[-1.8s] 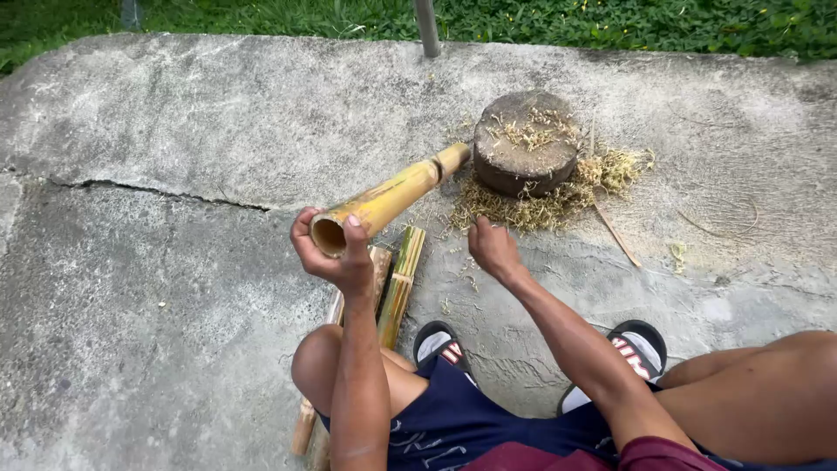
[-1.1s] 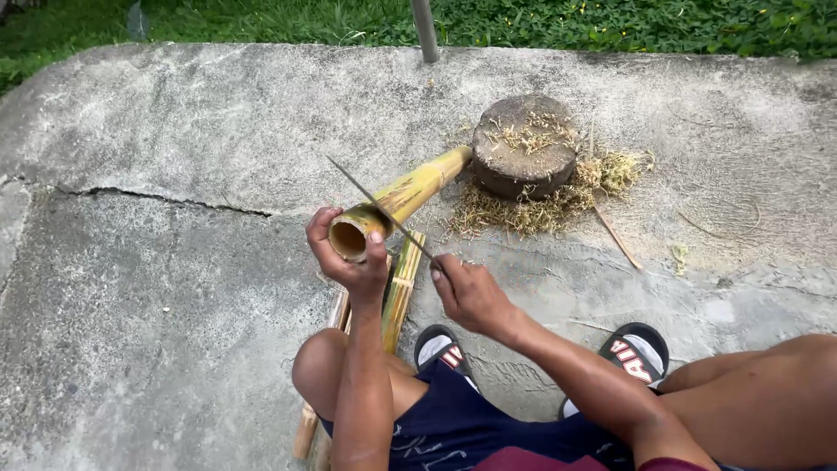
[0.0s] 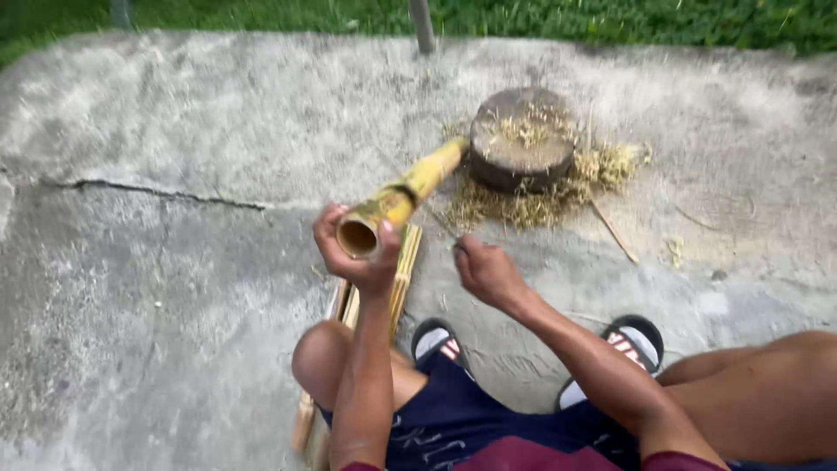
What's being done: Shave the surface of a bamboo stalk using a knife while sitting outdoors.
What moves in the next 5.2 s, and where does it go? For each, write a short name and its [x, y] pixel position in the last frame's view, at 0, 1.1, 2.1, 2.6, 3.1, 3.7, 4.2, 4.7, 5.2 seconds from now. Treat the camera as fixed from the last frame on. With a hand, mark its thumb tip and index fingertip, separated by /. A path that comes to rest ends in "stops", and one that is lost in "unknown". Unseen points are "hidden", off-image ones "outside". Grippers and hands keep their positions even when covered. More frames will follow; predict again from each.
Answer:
long knife with wooden handle: [434, 215] [441, 193] [399, 213] [398, 225] [452, 207] [406, 228] [426, 226] [411, 223] [418, 223]
right hand: [459, 251]/[461, 251] [467, 232]/[468, 239] [441, 256]/[445, 254] [446, 264]/[449, 262] [482, 239]/[487, 240] [451, 262]/[451, 258] stops

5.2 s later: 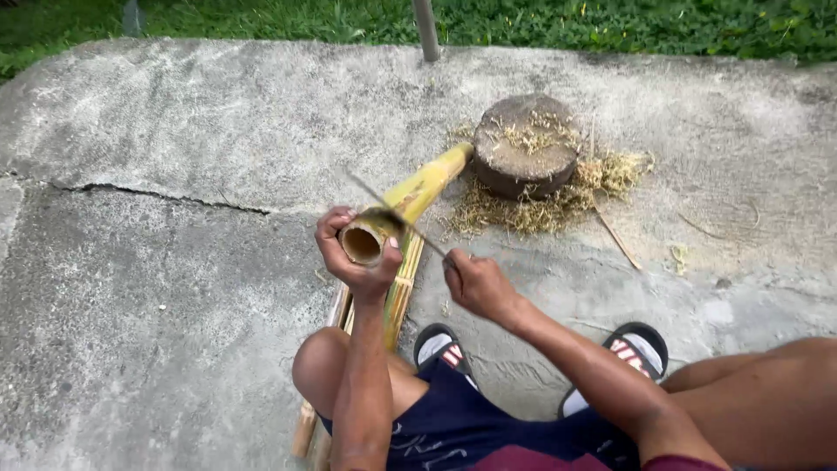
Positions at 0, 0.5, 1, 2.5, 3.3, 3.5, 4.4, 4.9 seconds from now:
long knife with wooden handle: [416, 232] [441, 223] [437, 223] [444, 208] [429, 230] [434, 206] [438, 207] [419, 226]
left hand: [388, 241]/[347, 223] [389, 241]/[350, 220] [374, 238]/[335, 218] [377, 226]/[339, 210] [384, 236]/[346, 218] stops
right hand: [444, 270]/[450, 269] [455, 257]/[459, 259] [454, 261]/[459, 262] [463, 253]/[467, 265] [451, 258]/[454, 260] [469, 252]/[471, 257] [466, 246]/[473, 250] [457, 253]/[461, 258]

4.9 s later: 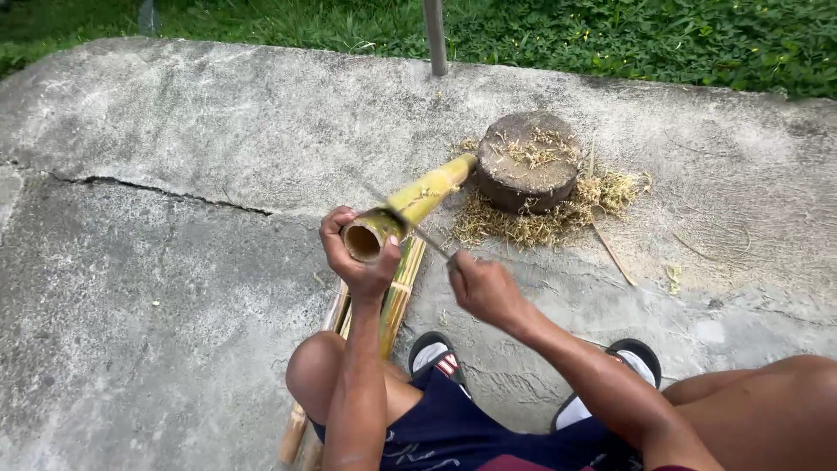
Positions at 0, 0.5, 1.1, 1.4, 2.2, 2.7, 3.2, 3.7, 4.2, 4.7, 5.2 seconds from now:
long knife with wooden handle: [421, 234] [411, 235] [444, 216] [449, 218] [446, 221] [461, 207] [446, 229] [433, 232] [476, 211] [471, 211] [456, 221]
left hand: [388, 239]/[350, 216] [391, 242]/[357, 224] [392, 244]/[355, 220] [387, 245]/[352, 222] [397, 246]/[363, 220] [395, 249]/[361, 222] [399, 249]/[363, 223] [398, 246]/[366, 223] [391, 245]/[357, 220] [389, 243]/[356, 219] [385, 240]/[348, 216]
right hand: [458, 262]/[461, 268] [451, 269]/[459, 270] [466, 252]/[471, 260] [468, 255]/[473, 265] [467, 256]/[468, 260] [484, 246]/[484, 260] [478, 260]/[482, 273] [464, 266]/[470, 265] [494, 249]/[495, 264] [493, 237]/[497, 241] [474, 247]/[480, 250]

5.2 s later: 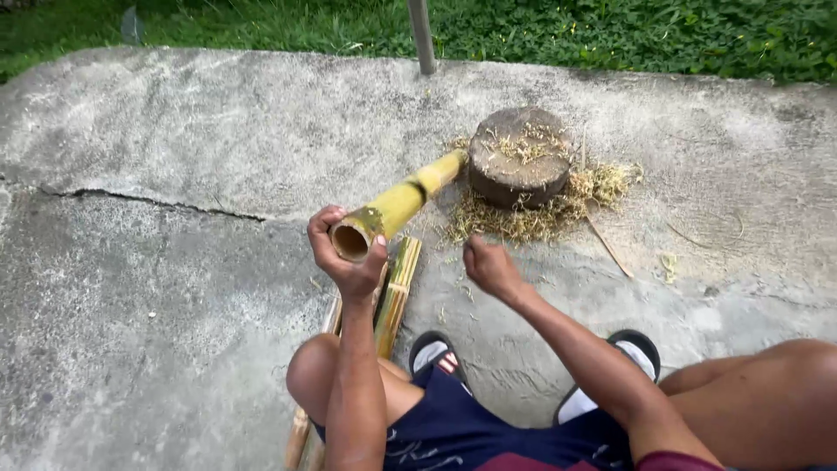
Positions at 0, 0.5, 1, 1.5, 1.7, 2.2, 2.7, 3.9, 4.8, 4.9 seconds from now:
yellow hollow bamboo stalk: [402, 201] [402, 201] [407, 198] [406, 203] [404, 204] [463, 214] [491, 245] [263, 234] [244, 224] [244, 224]
long knife with wooden handle: [447, 218] [449, 212] [411, 230] [445, 222] [464, 204] [518, 200] [550, 245] [609, 69] [549, 101] [548, 100]
round wooden chopping block: [518, 157] [518, 157] [518, 157] [518, 157] [518, 157] [518, 157] [518, 157] [518, 157] [505, 140] [505, 138]
left hand: [376, 239]/[338, 216] [374, 238]/[339, 215] [380, 243]/[350, 218] [384, 248]/[352, 221] [379, 247]/[350, 219] [503, 277]/[482, 242] [497, 229]/[511, 237] [328, 217]/[286, 202] [315, 215]/[276, 193] [315, 216]/[276, 195]
right hand: [466, 244]/[473, 246] [473, 236]/[477, 238] [453, 264]/[462, 268] [465, 253]/[468, 252] [491, 244]/[497, 248] [513, 225]/[510, 238] [534, 283]/[547, 275] [658, 4]/outside [560, 54]/[557, 62] [561, 57]/[559, 65]

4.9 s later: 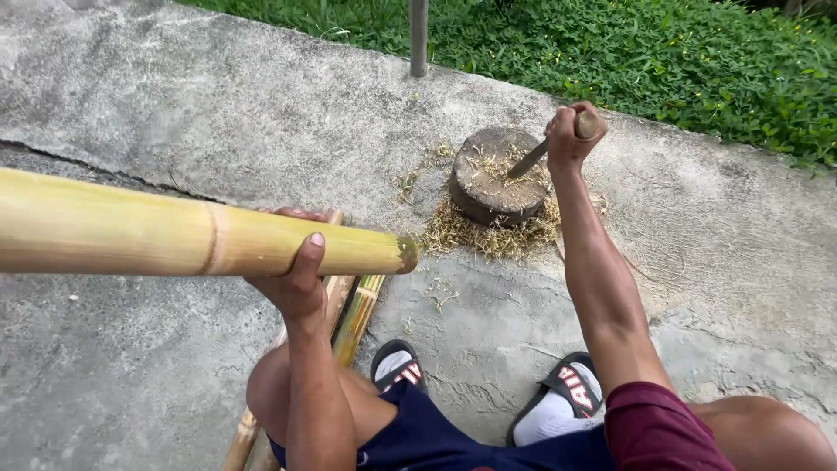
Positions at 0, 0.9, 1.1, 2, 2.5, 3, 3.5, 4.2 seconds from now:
yellow hollow bamboo stalk: [229, 241] [244, 226] [243, 223] [302, 206] [336, 198] [330, 241] [333, 259] [317, 246]
long knife with wooden handle: [545, 147] [564, 153] [556, 162] [570, 227] [514, 277] [498, 274] [487, 238] [475, 257]
round wooden chopping block: [500, 175] [492, 198] [489, 194] [491, 207] stops
left hand: [315, 240]/[271, 210] [343, 241]/[303, 214] [345, 239]/[301, 210] [419, 206]/[385, 180] [405, 205]/[377, 182] [389, 229]/[351, 213] [396, 248]/[360, 222] [376, 237]/[345, 214]
right hand: [563, 109]/[561, 117] [592, 97]/[587, 113] [586, 114]/[592, 127] [613, 223]/[591, 225] [509, 326]/[506, 286] [496, 308]/[499, 297] [497, 262]/[496, 276] [482, 276]/[478, 288]

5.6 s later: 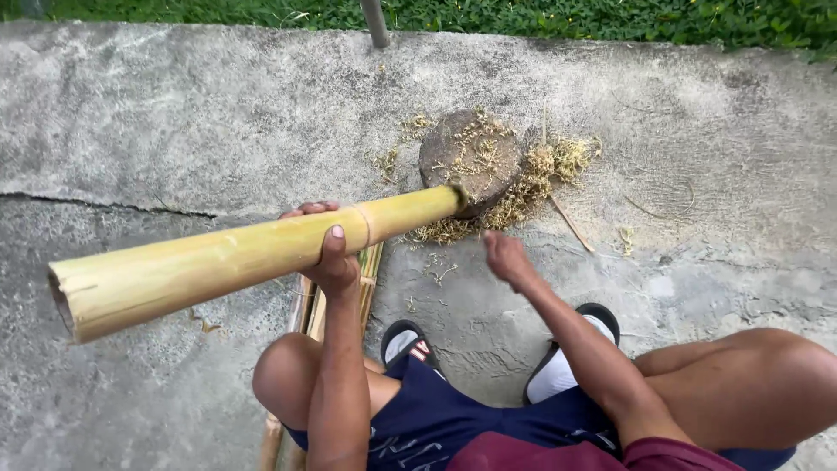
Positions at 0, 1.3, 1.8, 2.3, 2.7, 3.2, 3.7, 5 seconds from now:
long knife with wooden handle: [477, 222] [464, 222] [455, 226] [479, 217] [475, 216] [457, 226] [453, 228] [482, 215]
left hand: [336, 231]/[298, 212] [352, 234]/[313, 211] [336, 230]/[298, 211] [334, 226]/[294, 215] [333, 218]/[298, 209] [331, 217]/[302, 209] stops
right hand: [487, 228]/[482, 247] [475, 235]/[477, 246] [469, 238]/[474, 251] [488, 231]/[491, 253] [481, 230]/[480, 251] [467, 242]/[472, 260] [465, 245]/[470, 255] [491, 233]/[490, 254]

